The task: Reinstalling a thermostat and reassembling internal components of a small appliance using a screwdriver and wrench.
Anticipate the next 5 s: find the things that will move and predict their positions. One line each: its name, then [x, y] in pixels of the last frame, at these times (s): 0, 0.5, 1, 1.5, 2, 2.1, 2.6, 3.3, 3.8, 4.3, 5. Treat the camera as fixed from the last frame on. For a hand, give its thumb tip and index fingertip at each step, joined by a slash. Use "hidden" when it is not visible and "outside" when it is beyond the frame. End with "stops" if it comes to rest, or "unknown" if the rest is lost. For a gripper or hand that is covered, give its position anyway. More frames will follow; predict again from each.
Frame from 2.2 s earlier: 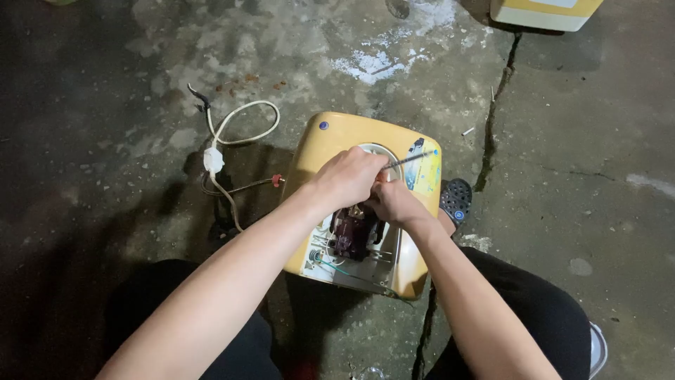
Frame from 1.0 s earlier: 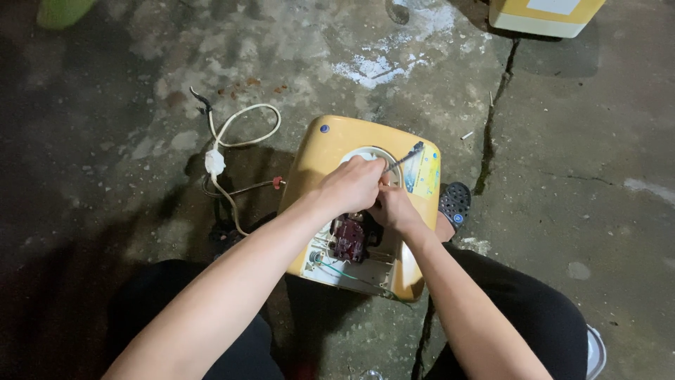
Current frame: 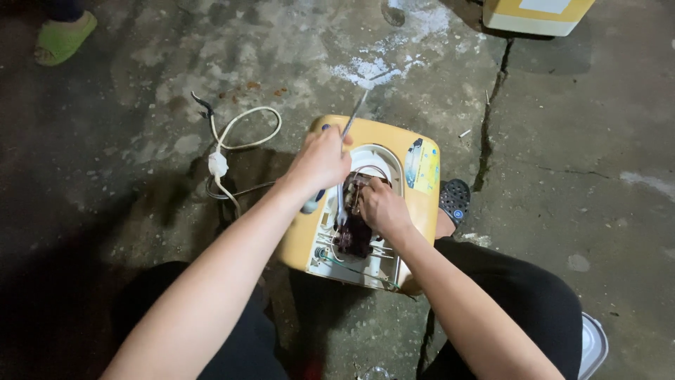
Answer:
screwdriver with grey and blue handle: [335, 151] [345, 184] [346, 182] [346, 184] [346, 183] [346, 183] [351, 151] [378, 164] [371, 183] stops
silver combination wrench: [341, 195] [337, 224] [334, 221] [336, 225] [336, 225] [337, 222] [351, 203] [376, 171] hidden hidden hidden
left hand: [349, 155]/[347, 150] [343, 193]/[341, 193] [341, 203]/[339, 194] [343, 201]/[339, 202] [346, 200]/[340, 201] [346, 189]/[339, 191] [366, 159]/[370, 158] [386, 178]/[381, 173] [383, 187]/[377, 189] [373, 187]/[369, 189] [369, 185]/[363, 192]
right hand: [362, 200]/[370, 198] [356, 204]/[359, 199] [361, 198]/[367, 198] [366, 198]/[369, 198] [369, 199]/[371, 198] [367, 201]/[372, 200] [381, 196]/[377, 173] [368, 193]/[367, 194] [361, 201]/[366, 203] [361, 202]/[364, 204] [369, 202]/[375, 203]

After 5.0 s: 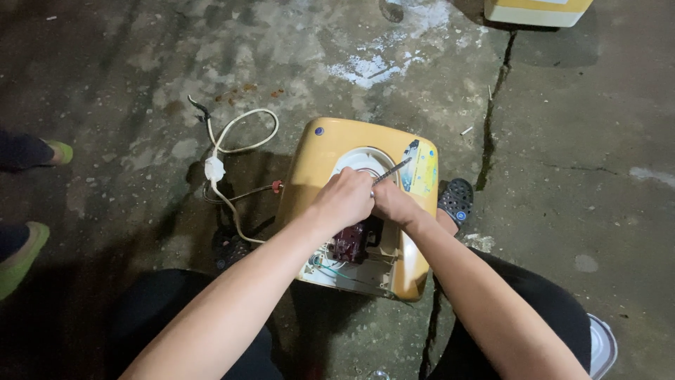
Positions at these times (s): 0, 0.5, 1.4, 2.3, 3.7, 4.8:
screwdriver with grey and blue handle: [369, 186] [358, 191] [368, 173] [351, 170] [327, 155] [355, 195]
left hand: [367, 190]/[361, 197] [363, 197]/[362, 196] [372, 186]/[372, 170] [355, 185]/[354, 180] [341, 169]/[340, 166] [359, 194]/[353, 189]
right hand: [370, 206]/[375, 207] [362, 207]/[366, 201] [365, 206]/[365, 203] [355, 199]/[352, 194] [365, 206]/[369, 200] [363, 197]/[368, 204]

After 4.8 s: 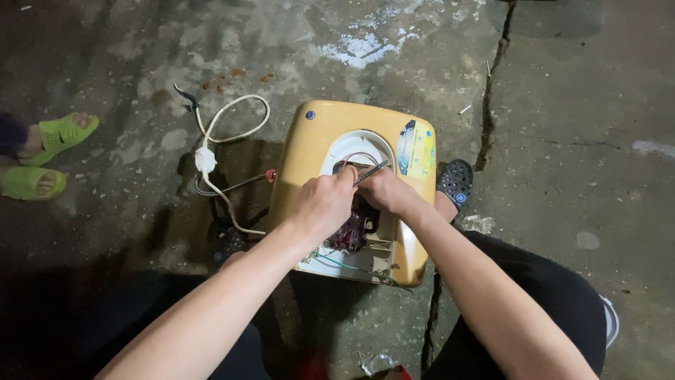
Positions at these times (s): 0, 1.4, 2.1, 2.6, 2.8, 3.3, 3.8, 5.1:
screwdriver with grey and blue handle: [348, 188] [348, 189] [343, 190] [340, 204] [344, 200] [345, 197] [348, 201] [357, 211]
left hand: [352, 186]/[346, 181] [341, 189]/[343, 185] [339, 195]/[338, 191] [353, 201]/[349, 198] [353, 198]/[353, 197] [345, 194]/[348, 192] [349, 192]/[353, 198] [365, 196]/[364, 193]
right hand: [357, 189]/[363, 196] [357, 190]/[362, 195] [357, 196]/[354, 192] [357, 201]/[352, 194] [358, 200]/[351, 190] [354, 196]/[353, 192] [365, 202]/[365, 200] [357, 201]/[360, 195]

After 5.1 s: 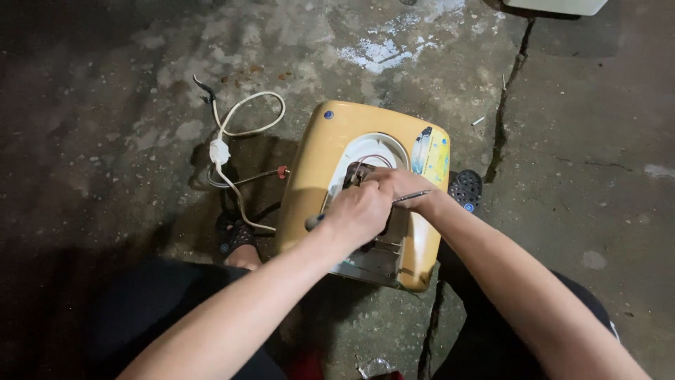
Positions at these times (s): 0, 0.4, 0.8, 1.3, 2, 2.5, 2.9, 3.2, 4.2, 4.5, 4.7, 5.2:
screwdriver with grey and blue handle: [369, 208] [353, 187] [330, 139] [318, 150] [349, 178] [356, 210] [354, 205] [350, 199] [361, 206] [349, 197] [347, 193] [358, 203]
left hand: [379, 194]/[377, 191] [353, 185]/[359, 183] [348, 142]/[335, 144] [337, 145]/[333, 149] [367, 178]/[354, 179] [367, 199]/[365, 197] [359, 199]/[365, 194] [354, 195]/[364, 187] [375, 190]/[375, 188] [353, 197]/[370, 186] [352, 190]/[371, 180] [374, 188]/[374, 191]
right hand: [368, 199]/[371, 193] [365, 192]/[369, 189] [370, 203]/[367, 190] [362, 198]/[366, 187] [366, 197]/[366, 180] [364, 202]/[373, 202] [366, 192]/[373, 194] [369, 190]/[377, 194] [367, 200]/[367, 193] stops

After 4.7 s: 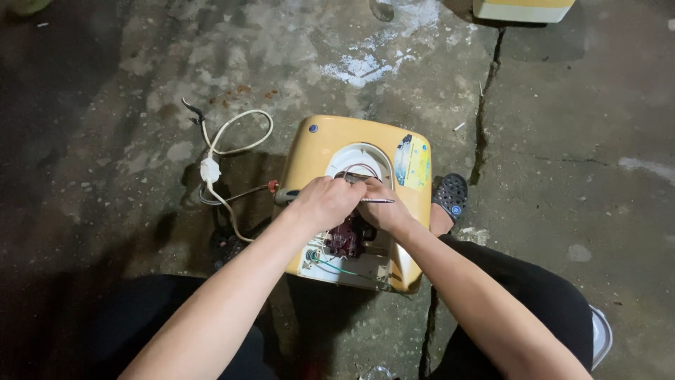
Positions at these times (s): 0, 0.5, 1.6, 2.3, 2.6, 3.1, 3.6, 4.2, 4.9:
screwdriver with grey and blue handle: [336, 198] [346, 207] [345, 208] [320, 192] [306, 148] [301, 145] [325, 171] [335, 221] [341, 210]
silver combination wrench: hidden hidden hidden hidden [321, 144] [314, 142] [395, 154] [516, 143] [494, 151]
left hand: [341, 196]/[358, 185] [360, 192]/[361, 195] [350, 204]/[355, 199] [342, 177]/[344, 172] [322, 141]/[324, 137] [317, 143]/[320, 134] [367, 153]/[359, 140] [352, 245]/[337, 225] [351, 222]/[348, 220]
right hand: [357, 204]/[363, 202] [357, 207]/[360, 201] [361, 197]/[369, 199] [359, 200]/[359, 186] [349, 211]/[344, 199] [380, 181]/[377, 164] [396, 168]/[394, 164] [502, 147]/[504, 160] [476, 158]/[488, 164]

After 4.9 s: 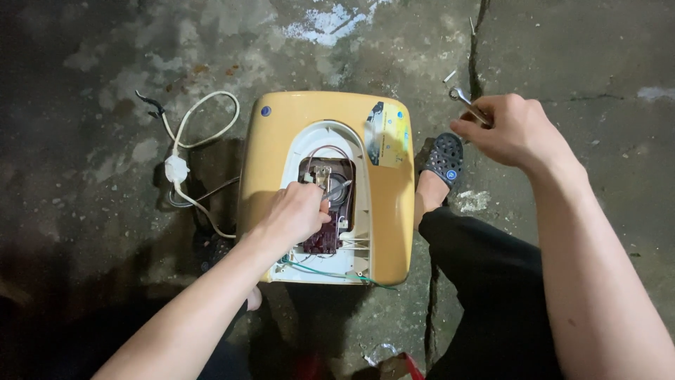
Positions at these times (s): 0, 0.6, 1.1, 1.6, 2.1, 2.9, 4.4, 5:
screwdriver with grey and blue handle: [311, 205] [271, 184] [222, 188] [249, 237] [249, 261] [225, 229] [310, 208] [365, 182]
silver combination wrench: [480, 114] [376, 140] [280, 135] [290, 173] [296, 181] [268, 161] [328, 137] [310, 173]
grey-white plastic appliance cover: [609, 314] [609, 314] [609, 314] [609, 314] [572, 334] [545, 121] [357, 138] [357, 138]
left hand: [323, 217]/[320, 215] [326, 169]/[314, 147] [260, 148]/[250, 162] [286, 199]/[291, 195] [284, 214]/[288, 212] [246, 191]/[259, 197] [321, 163]/[332, 180] [311, 177]/[320, 203]
right hand: [457, 126]/[475, 130] [394, 154]/[382, 149] [456, 93]/[457, 82] [544, 319]/[551, 326] [547, 313]/[540, 313] [568, 121]/[558, 119] [292, 255]/[303, 175] [336, 168]/[323, 138]

